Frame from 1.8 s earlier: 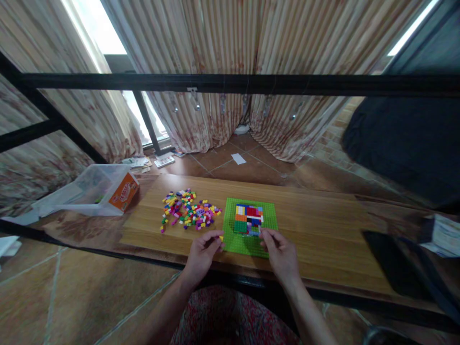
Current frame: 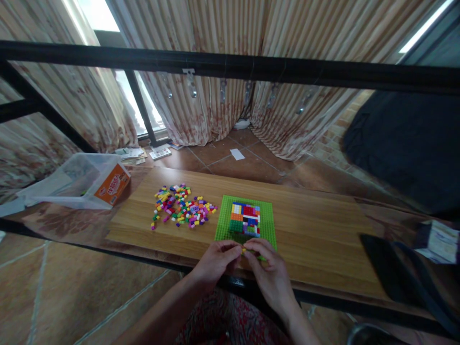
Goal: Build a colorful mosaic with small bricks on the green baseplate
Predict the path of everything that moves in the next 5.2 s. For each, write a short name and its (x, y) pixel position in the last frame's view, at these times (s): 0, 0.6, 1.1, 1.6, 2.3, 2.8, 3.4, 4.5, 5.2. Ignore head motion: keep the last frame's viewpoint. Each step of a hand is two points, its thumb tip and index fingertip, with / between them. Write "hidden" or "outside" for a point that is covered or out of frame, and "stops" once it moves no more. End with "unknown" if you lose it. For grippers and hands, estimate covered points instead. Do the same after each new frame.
small yellow brick: (244, 250) (253, 225) stops
small pink brick: hidden hidden hidden hidden (238, 253) (240, 253) (257, 229) stops
left hand: (245, 247)/(244, 257) (221, 231)/(221, 233) (222, 234)/(223, 236) (224, 234)/(222, 235) (240, 247)/(240, 235) (246, 256)/(245, 236) (224, 240)/(226, 231) (220, 239)/(225, 232) (219, 239)/(224, 231)
right hand: (246, 253)/(241, 250) (256, 226)/(255, 225) (253, 223)/(256, 222) (253, 223)/(255, 221) (247, 253)/(238, 246) (244, 255)/(238, 251) (261, 232)/(257, 230) (259, 224)/(258, 222) (258, 222)/(256, 220)

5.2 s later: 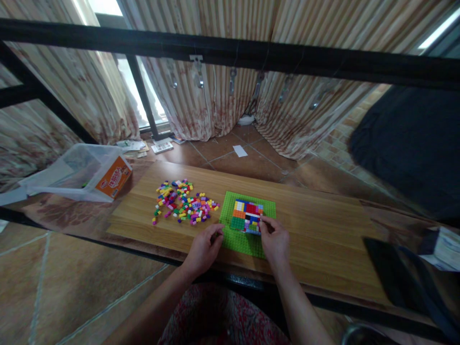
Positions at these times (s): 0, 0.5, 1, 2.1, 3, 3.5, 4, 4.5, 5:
small dark brick: hidden hidden hidden (244, 243) (246, 223) (246, 223) hidden hidden hidden
left hand: (221, 236)/(226, 229) (204, 234)/(208, 229) (198, 224)/(201, 220) (247, 244)/(240, 249) (231, 230)/(233, 219) (231, 231)/(234, 219) (226, 232)/(229, 221) (199, 227)/(203, 221) (202, 224)/(206, 223)
right hand: (261, 221)/(258, 219) (267, 225)/(267, 219) (267, 227)/(265, 222) (247, 251)/(240, 249) (250, 222)/(248, 222) (249, 221)/(250, 218) (257, 221)/(259, 216) (275, 241)/(273, 238) (273, 241)/(271, 239)

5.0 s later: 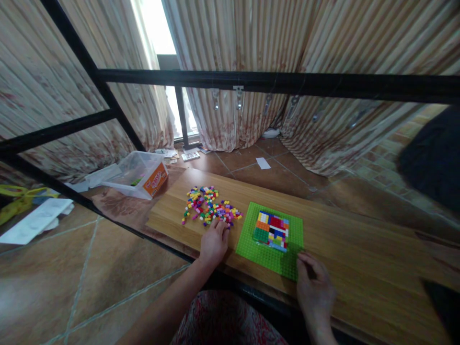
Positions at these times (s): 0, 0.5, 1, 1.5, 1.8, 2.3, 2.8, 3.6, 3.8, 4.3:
small purple brick: hidden (264, 261) (278, 244) (270, 239) stops
small dark purple brick: hidden hidden hidden hidden hidden hidden hidden (253, 245) (259, 254) (261, 257)
left hand: (226, 230)/(229, 230) (260, 261)/(264, 262) (251, 248)/(255, 247) (246, 245)/(250, 246) (246, 246)/(250, 247) (246, 246)/(250, 247) (233, 230)/(238, 228) (250, 244)/(254, 246) (256, 255)/(262, 256) (258, 261)/(264, 261)
right hand: (301, 260)/(298, 258) (265, 266)/(262, 259) (281, 249)/(277, 245) (273, 239)/(270, 237) (273, 240)/(271, 239) (273, 249)/(268, 239) (280, 248)/(276, 235) (270, 261)/(266, 254) (264, 261)/(259, 255) (264, 260)/(260, 258)

